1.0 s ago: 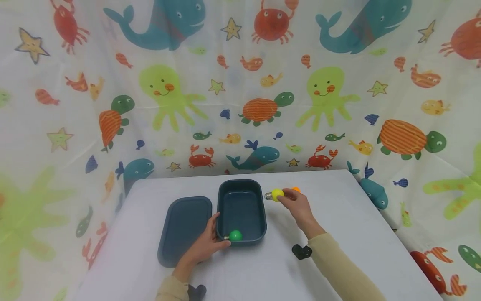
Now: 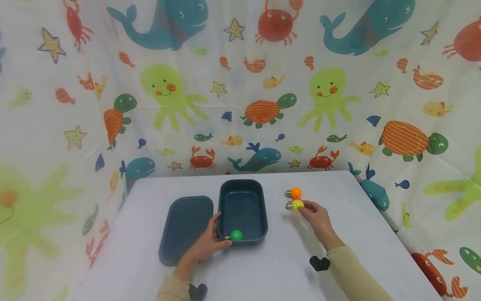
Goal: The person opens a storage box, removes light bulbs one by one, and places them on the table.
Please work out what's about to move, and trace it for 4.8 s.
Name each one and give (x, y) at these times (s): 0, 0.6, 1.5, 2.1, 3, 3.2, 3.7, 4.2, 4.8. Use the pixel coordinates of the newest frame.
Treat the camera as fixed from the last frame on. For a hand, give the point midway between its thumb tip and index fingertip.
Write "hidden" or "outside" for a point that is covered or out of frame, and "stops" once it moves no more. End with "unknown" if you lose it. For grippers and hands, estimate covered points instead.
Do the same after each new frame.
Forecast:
yellow light bulb: (296, 205) (300, 215) stops
right hand: (297, 205) (300, 215) (301, 215) (298, 200) (271, 190) (265, 191) (255, 193) (247, 199) (239, 207)

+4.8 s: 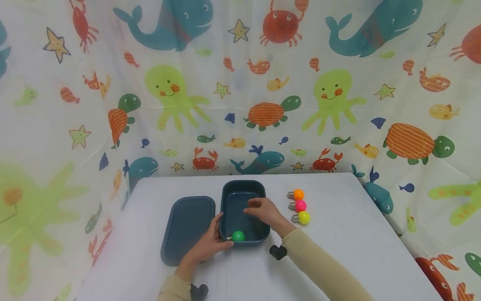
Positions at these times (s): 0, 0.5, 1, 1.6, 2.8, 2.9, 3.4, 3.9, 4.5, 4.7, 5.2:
green light bulb: (237, 237) (237, 237) (237, 237) (237, 239) (238, 230) (240, 226) (249, 213) (267, 207) (287, 210) (294, 212) (305, 221)
right hand: (241, 207) (237, 214) (234, 224) (232, 233) (236, 230) (237, 226) (248, 210) (266, 204) (286, 207) (293, 209) (305, 217)

